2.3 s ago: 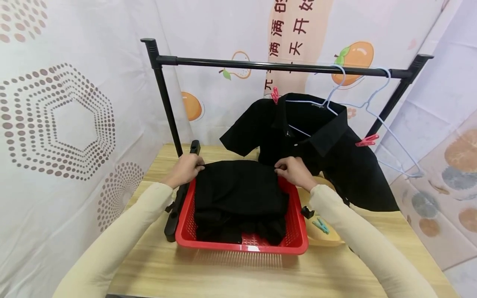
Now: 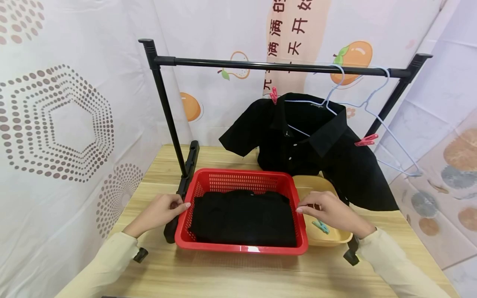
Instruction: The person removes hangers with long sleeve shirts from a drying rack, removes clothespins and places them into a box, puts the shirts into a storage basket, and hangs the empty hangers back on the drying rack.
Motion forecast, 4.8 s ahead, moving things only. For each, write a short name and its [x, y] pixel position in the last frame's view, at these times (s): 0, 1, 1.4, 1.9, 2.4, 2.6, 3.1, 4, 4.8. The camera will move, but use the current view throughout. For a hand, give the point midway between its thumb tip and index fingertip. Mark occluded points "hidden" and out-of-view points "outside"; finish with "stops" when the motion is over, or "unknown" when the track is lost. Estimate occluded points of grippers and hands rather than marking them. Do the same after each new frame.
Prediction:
black collared shirt: [306, 146] [306, 146] [306, 146] [306, 146] [305, 145] [305, 146] [305, 146] [294, 141] [269, 151]
light blue wire hanger: [325, 103] [325, 103] [325, 103] [325, 103] [324, 102] [324, 102] [322, 102] [303, 91] [269, 104]
red clothespin: [366, 141] [366, 141] [366, 141] [366, 141] [366, 141] [363, 142] [363, 144] [358, 130] [327, 137]
red clothespin: [274, 96] [274, 96] [274, 96] [274, 96] [274, 96] [274, 93] [274, 93] [251, 87] [213, 106]
right hand: [298, 214] [328, 175] [348, 161] [371, 148] [369, 150] [367, 153] [369, 157] [360, 142] [331, 149]

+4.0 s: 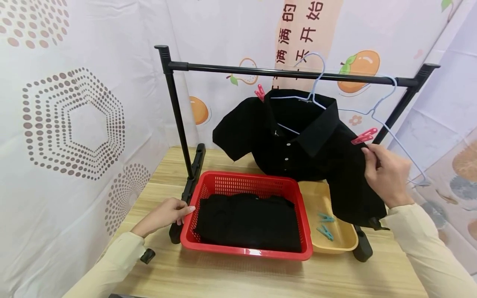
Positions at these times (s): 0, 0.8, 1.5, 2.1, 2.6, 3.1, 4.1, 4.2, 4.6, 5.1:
black collared shirt: [300, 146] [276, 155] [264, 163] [257, 183] [250, 202] stops
light blue wire hanger: [311, 98] [277, 109] [261, 119] [261, 144] [251, 171] [249, 184] [248, 183] [248, 184] stops
red clothespin: [364, 137] [334, 143] [322, 154] [323, 174] [308, 195] [302, 205] [301, 204] stops
red clothespin: [260, 93] [223, 110] [201, 122] [194, 152] [191, 183] [193, 195] [193, 195] [193, 196] stops
left hand: [188, 215] [187, 215] [186, 216] [186, 216] [183, 216] [173, 217] [179, 206] [181, 209] [187, 218] [187, 215]
right hand: [367, 149] [337, 155] [326, 167] [325, 190] [311, 211] [303, 220] [304, 218] [304, 218] [303, 217] [301, 212]

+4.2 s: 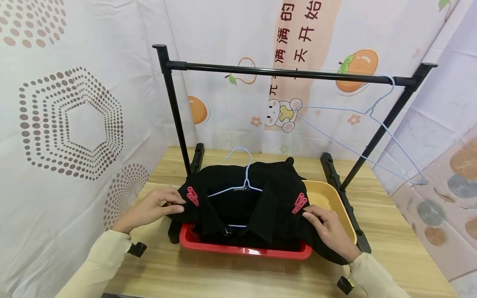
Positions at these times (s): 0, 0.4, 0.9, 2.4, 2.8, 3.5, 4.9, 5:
red clothespin: [300, 204] [299, 203] [297, 202] [298, 207] [302, 200] [303, 194] [328, 197] [329, 198]
left hand: [180, 209] [186, 217] [186, 215] stops
right hand: [302, 217] [302, 216] [300, 211] [299, 208] [306, 200] [307, 194] [328, 198] [329, 199]

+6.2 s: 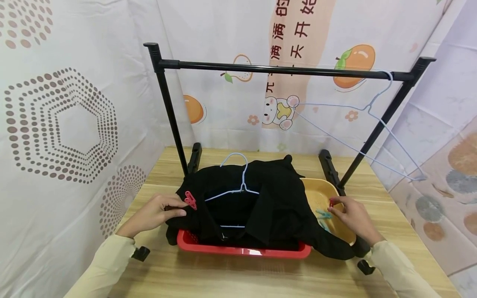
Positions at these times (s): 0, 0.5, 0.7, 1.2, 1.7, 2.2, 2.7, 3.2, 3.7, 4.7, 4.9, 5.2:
black collared shirt: [245, 204] [245, 205] [245, 205] [245, 205] [245, 204] [244, 204] [243, 209] [243, 216] [244, 218] [249, 201] stops
red clothespin: [332, 203] [325, 209] [318, 202] stops
right hand: [330, 207] [328, 211] [327, 212] [319, 198] [292, 187] [260, 193] [224, 196] [195, 194] [192, 208] [182, 207] [182, 207] [182, 203]

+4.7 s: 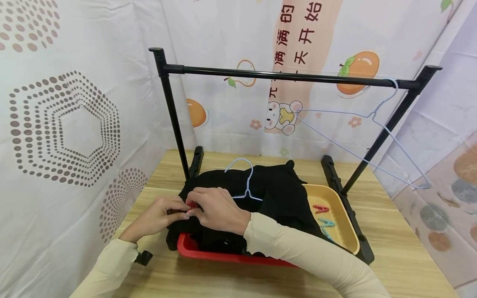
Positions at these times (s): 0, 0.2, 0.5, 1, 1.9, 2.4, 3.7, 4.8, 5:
red clothespin: [192, 204] [191, 204] [191, 202] [197, 195] [231, 192] [253, 190] [310, 185] [329, 204] [332, 204]
right hand: [184, 212] [183, 212] [183, 208] [190, 202] [228, 194] [251, 191] [310, 183] [327, 206] [328, 208]

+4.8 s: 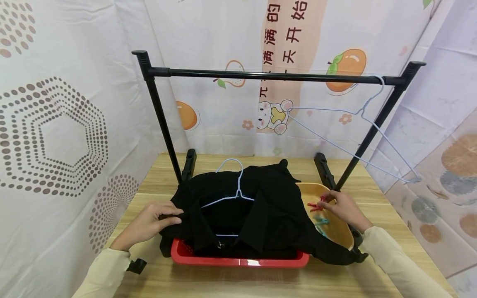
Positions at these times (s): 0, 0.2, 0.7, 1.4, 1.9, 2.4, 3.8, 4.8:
light blue wire hanger: [239, 194] [239, 194] [239, 194] [240, 194] [240, 194] [239, 194] [237, 186] [219, 184]
red clothespin: [323, 202] [325, 202] [326, 203] [324, 206] [317, 212] hidden hidden hidden
left hand: [179, 220] [178, 220] [179, 220] [178, 220] [178, 220] [179, 219] [185, 209] [196, 194]
right hand: [320, 204] [322, 206] [323, 208] [323, 212] [321, 211] [308, 210] [301, 218] [285, 214]

